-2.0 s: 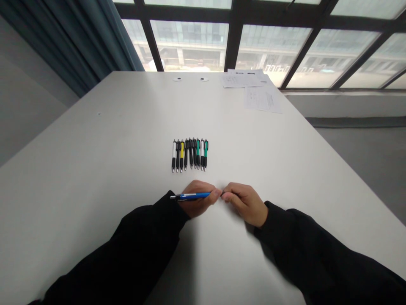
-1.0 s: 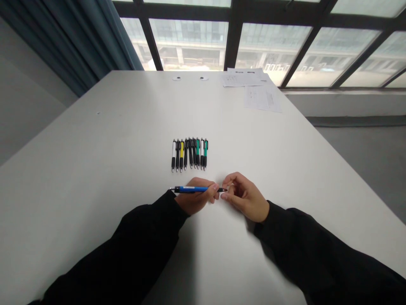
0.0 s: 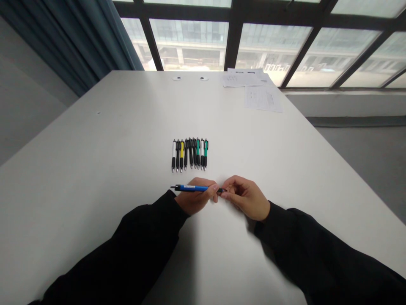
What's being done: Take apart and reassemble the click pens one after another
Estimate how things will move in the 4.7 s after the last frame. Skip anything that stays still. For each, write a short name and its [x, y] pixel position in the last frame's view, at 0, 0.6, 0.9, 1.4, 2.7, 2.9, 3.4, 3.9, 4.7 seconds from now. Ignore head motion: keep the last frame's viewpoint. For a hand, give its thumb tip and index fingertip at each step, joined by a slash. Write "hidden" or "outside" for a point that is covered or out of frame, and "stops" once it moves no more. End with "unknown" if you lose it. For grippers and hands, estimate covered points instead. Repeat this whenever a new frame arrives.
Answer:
blue click pen barrel: [197, 188] [196, 188] [196, 188] [196, 188] [195, 187] [195, 185] [194, 183] [193, 178] [192, 176]
left hand: [216, 185]/[215, 203] [217, 185]/[217, 202] [217, 186]/[219, 199] [218, 187]/[221, 196] [217, 185]/[218, 194] [217, 182]/[216, 197] [216, 179]/[216, 194] [215, 177]/[219, 184] [213, 174]/[217, 182]
right hand: [220, 194]/[224, 192] [222, 189]/[218, 189] [220, 194]/[220, 189] [221, 194]/[221, 188] [225, 185]/[228, 194] [223, 188]/[228, 193] [222, 190]/[229, 189] [224, 188]/[228, 190] [228, 192]/[235, 195]

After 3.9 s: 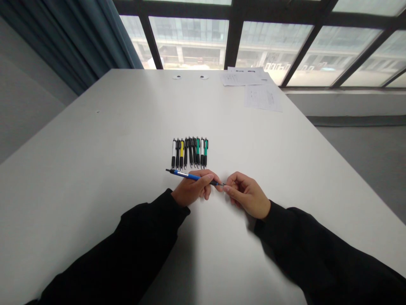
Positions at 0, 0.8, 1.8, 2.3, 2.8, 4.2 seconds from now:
silver cone pen tip: [225, 186] [228, 187] [239, 171] [232, 188] hidden [232, 190]
right hand: [223, 187]/[228, 189] [228, 191]/[235, 194] [244, 174]/[238, 172] [237, 191]/[229, 185] [231, 193]/[229, 187] [240, 187]/[244, 189]

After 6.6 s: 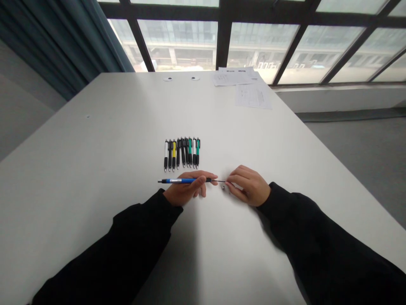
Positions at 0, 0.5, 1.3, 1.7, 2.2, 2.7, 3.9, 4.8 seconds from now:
blue click pen barrel: [185, 180] [181, 176] [207, 184] [205, 189] [204, 191] [206, 192] [200, 202] [200, 202]
thin black ink refill: [219, 180] [241, 178] [240, 188] [239, 185] [239, 184] [240, 183] [237, 181] [234, 187]
left hand: [206, 177]/[215, 179] [198, 170]/[210, 177] [215, 189]/[196, 202] [211, 183]/[197, 199] [201, 185]/[211, 188] [202, 189]/[207, 192] [216, 198]/[218, 202] [216, 191]/[221, 203]
right hand: [229, 184]/[227, 185] [254, 189]/[254, 192] [243, 196]/[255, 202] [243, 191]/[247, 190] [244, 189]/[252, 196] [244, 191]/[241, 191] [247, 187]/[238, 178] [246, 193]/[237, 183]

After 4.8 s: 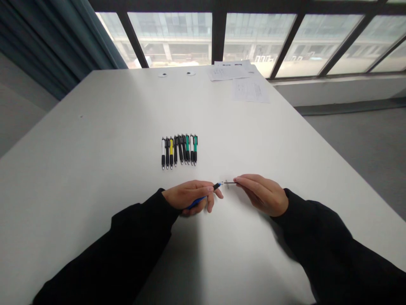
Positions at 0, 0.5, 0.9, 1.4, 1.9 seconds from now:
thin black ink refill: [233, 182] [232, 182] [225, 179] [226, 186] hidden
right hand: [245, 188]/[236, 178] [249, 189]/[235, 182] [232, 195]/[222, 185] [228, 187]/[228, 188] [227, 191]/[225, 187]

